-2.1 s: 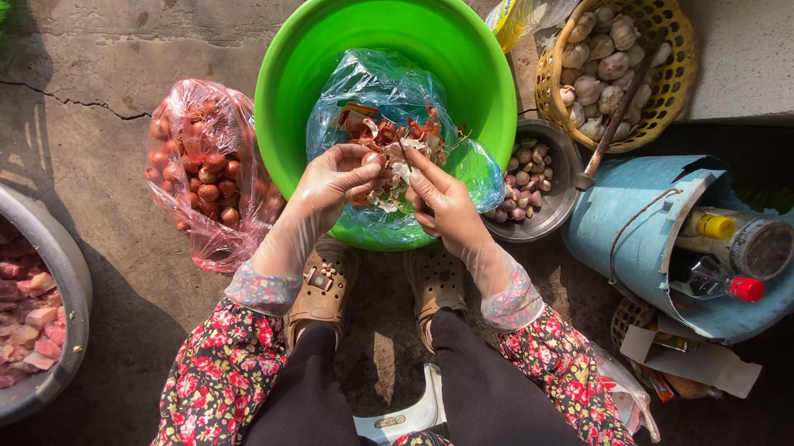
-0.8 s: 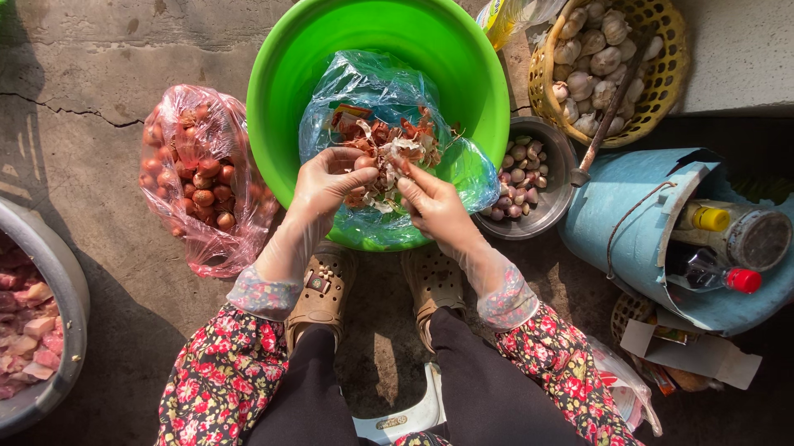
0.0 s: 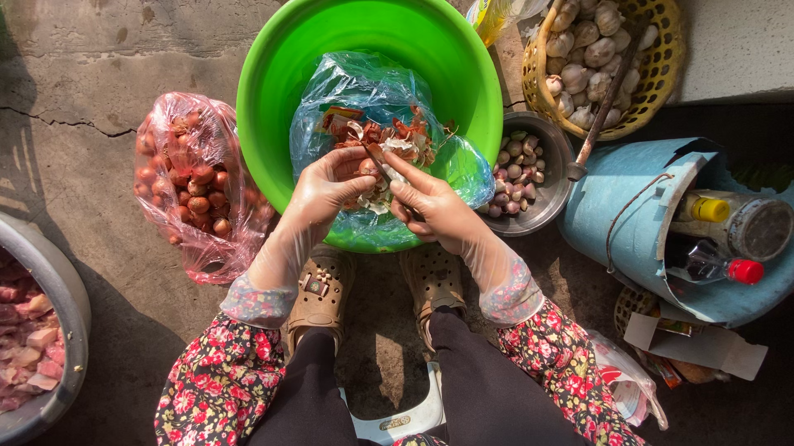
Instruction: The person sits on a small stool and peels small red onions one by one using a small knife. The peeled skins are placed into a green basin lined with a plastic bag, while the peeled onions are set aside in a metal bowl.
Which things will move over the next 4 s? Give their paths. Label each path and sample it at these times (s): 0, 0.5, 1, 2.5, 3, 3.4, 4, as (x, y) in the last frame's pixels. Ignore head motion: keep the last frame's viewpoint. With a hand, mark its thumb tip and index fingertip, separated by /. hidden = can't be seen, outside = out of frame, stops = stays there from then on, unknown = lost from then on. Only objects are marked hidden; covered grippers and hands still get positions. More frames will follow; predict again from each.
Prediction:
small knife: (378, 162) (411, 181) (528, 160) (374, 171) (366, 180) (368, 182) (403, 171)
small red onion: (368, 167) (412, 203) (526, 173) hidden hidden hidden hidden
left hand: (372, 181)/(369, 150) (404, 195)/(404, 181) (176, 145)/(179, 137) (360, 176)/(358, 159) (363, 190)/(357, 176) (351, 193)/(356, 169) (357, 183)/(358, 157)
right hand: (397, 187)/(386, 160) (405, 218)/(407, 194) (521, 161)/(524, 161) (389, 199)/(383, 161) (378, 203)/(372, 177) (386, 204)/(371, 185) (409, 186)/(407, 164)

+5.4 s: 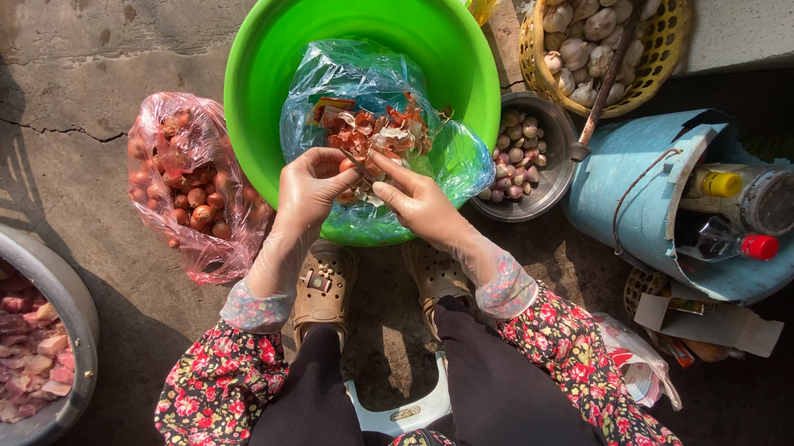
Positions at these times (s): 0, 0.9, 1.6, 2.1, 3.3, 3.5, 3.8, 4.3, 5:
small knife: (361, 165) (374, 157) (368, 166) (386, 179) (594, 89) (600, 32) (600, 35) (600, 26) (483, 111)
small red onion: (349, 167) (359, 158) (368, 161) (381, 167) hidden hidden hidden hidden hidden
white garlic bulb: hidden hidden hidden hidden hidden hidden hidden (599, 49) (445, 145)
left hand: (358, 171)/(347, 157) (346, 159)/(355, 147) (356, 164)/(364, 158) (371, 169)/(382, 165) (530, 177)/(523, 172) (499, 177)/(490, 169) (420, 159)/(419, 158) (401, 163)/(406, 159) (430, 151)/(435, 123)
right hand: (375, 187)/(371, 150) (384, 178)/(372, 144) (381, 184)/(371, 147) (389, 182)/(378, 153) (586, 83)/(577, 95) (603, 46)/(608, 25) (608, 48)/(610, 43) (591, 53)/(598, 29) (454, 170)/(453, 108)

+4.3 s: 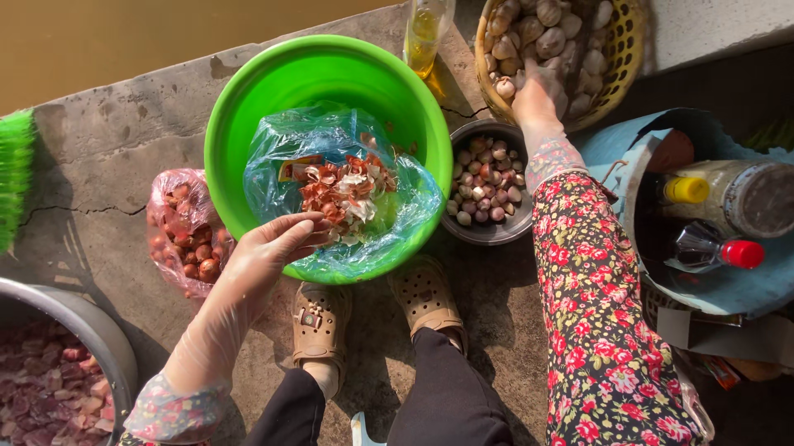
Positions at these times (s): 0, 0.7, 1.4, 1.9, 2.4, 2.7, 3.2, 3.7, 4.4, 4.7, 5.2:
small knife: (521, 56) (366, 169) (284, 224) (290, 216) (329, 202) (316, 204) (323, 198) (346, 188) (340, 199) (330, 198) (331, 189)
white garlic bulb: (526, 77) (338, 203) (289, 220) (285, 225) (274, 223) (275, 212) (300, 231) (296, 225) (307, 222) (312, 232) (273, 226)
left hand: (304, 224)/(320, 216) (314, 214)/(334, 183) (285, 231)/(286, 209) (296, 236)/(279, 216) (284, 251)/(282, 204) (265, 216)/(276, 196) (286, 229)/(302, 210) (291, 221)/(305, 211) (305, 229)/(315, 216) (300, 228)/(315, 224) (288, 219)/(296, 211)
right hand: (519, 82)/(521, 58) (347, 226)/(345, 169) (291, 244)/(291, 211) (301, 242)/(303, 216) (339, 212)/(343, 189) (321, 223)/(322, 196) (310, 216)/(307, 216) (326, 204)/(316, 214) (331, 231)/(335, 205) (316, 210)/(316, 213) (315, 208)/(309, 210)

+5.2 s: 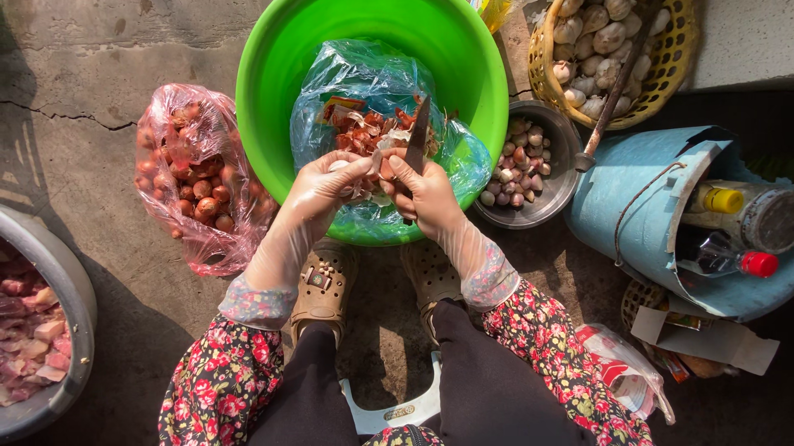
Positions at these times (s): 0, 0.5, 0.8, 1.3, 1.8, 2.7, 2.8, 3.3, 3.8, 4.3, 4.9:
small knife: (417, 140) (418, 142) (436, 134) (535, 141) (407, 164) (538, 133) (484, 145) (403, 160) (412, 145) (415, 135) (374, 151)
white garlic bulb: (344, 170) (352, 175) (341, 168) (368, 169) (381, 186) (369, 168) (379, 173) (381, 186) (379, 173) (351, 170) (351, 173)
garlic clove: (388, 165) (386, 165) (417, 161) (518, 153) hidden hidden hidden hidden hidden hidden hidden
left hand: (365, 164)/(368, 157) (363, 159)/(364, 162) (359, 160)/(353, 154) (376, 176)/(367, 157) (388, 190)/(388, 169) (378, 178)/(372, 154) (388, 186)/(377, 163) (385, 184)/(386, 179) (367, 155)/(375, 156) (339, 152)/(350, 148) (350, 154)/(355, 142)
right hand: (398, 157)/(384, 159) (390, 167)/(386, 158) (416, 161)/(409, 153) (511, 148)/(516, 143) (398, 166)/(390, 171) (512, 142)/(523, 139) (460, 162)/(467, 149) (392, 175)/(386, 174) (393, 161)/(376, 169) (402, 154)/(393, 154) (379, 171)/(374, 146)

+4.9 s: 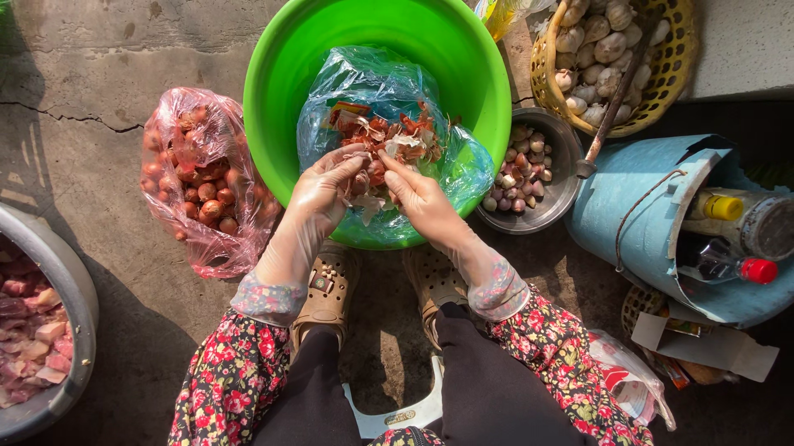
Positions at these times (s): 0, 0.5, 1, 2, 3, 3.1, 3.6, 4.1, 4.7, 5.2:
small knife: (380, 156) (376, 159) (388, 156) (416, 148) (383, 161) (378, 161) (420, 148) (382, 160) stops
left hand: (356, 158)/(361, 146) (364, 161)/(369, 153) (376, 165)/(374, 157) (363, 170)/(373, 154) (360, 154)/(372, 162) (360, 158)/(370, 158) (366, 178)/(368, 150) (379, 174)/(372, 153) (370, 173)/(370, 146) (371, 175)/(372, 150)
right hand: (385, 176)/(379, 151) (381, 183)/(379, 152) (394, 175)/(389, 152) (424, 160)/(417, 138) (391, 184)/(383, 157) (390, 186)/(380, 162) (424, 163)/(416, 143) (387, 185)/(380, 154) (394, 187)/(388, 152) (389, 188)/(382, 155)

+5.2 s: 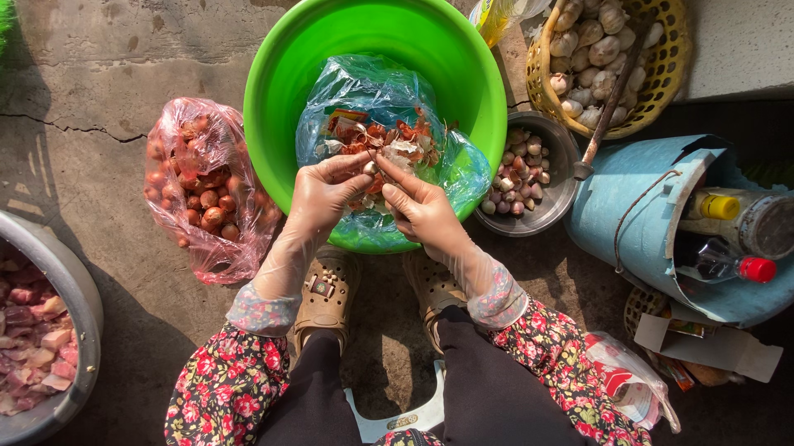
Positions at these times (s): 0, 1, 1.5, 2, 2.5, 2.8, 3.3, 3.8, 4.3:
small knife: (378, 167) (399, 158) (422, 157) (545, 155) (420, 149) (408, 155) (430, 151) (427, 151) (407, 159)
white garlic bulb: (345, 180) (344, 184) (355, 189) (364, 191) (380, 168) (385, 173) (396, 173) (389, 176) (382, 177)
garlic clove: (370, 167) (364, 174) (383, 183) (524, 169) hidden hidden hidden hidden hidden
left hand: (369, 179)/(369, 154) (366, 174)/(366, 154) (386, 193)/(379, 161) (355, 172)/(372, 159) (381, 182)/(374, 148) (384, 174)/(385, 165) (399, 188)/(400, 164) (375, 186)/(383, 172) (391, 174)/(385, 174)
right hand: (387, 192)/(379, 159) (406, 175)/(397, 152) (391, 184)/(390, 179) (522, 162)/(523, 170) (393, 173)/(389, 161) (396, 178)/(395, 164) (409, 160)/(396, 170) (411, 161)/(402, 163) (396, 166)/(395, 164)

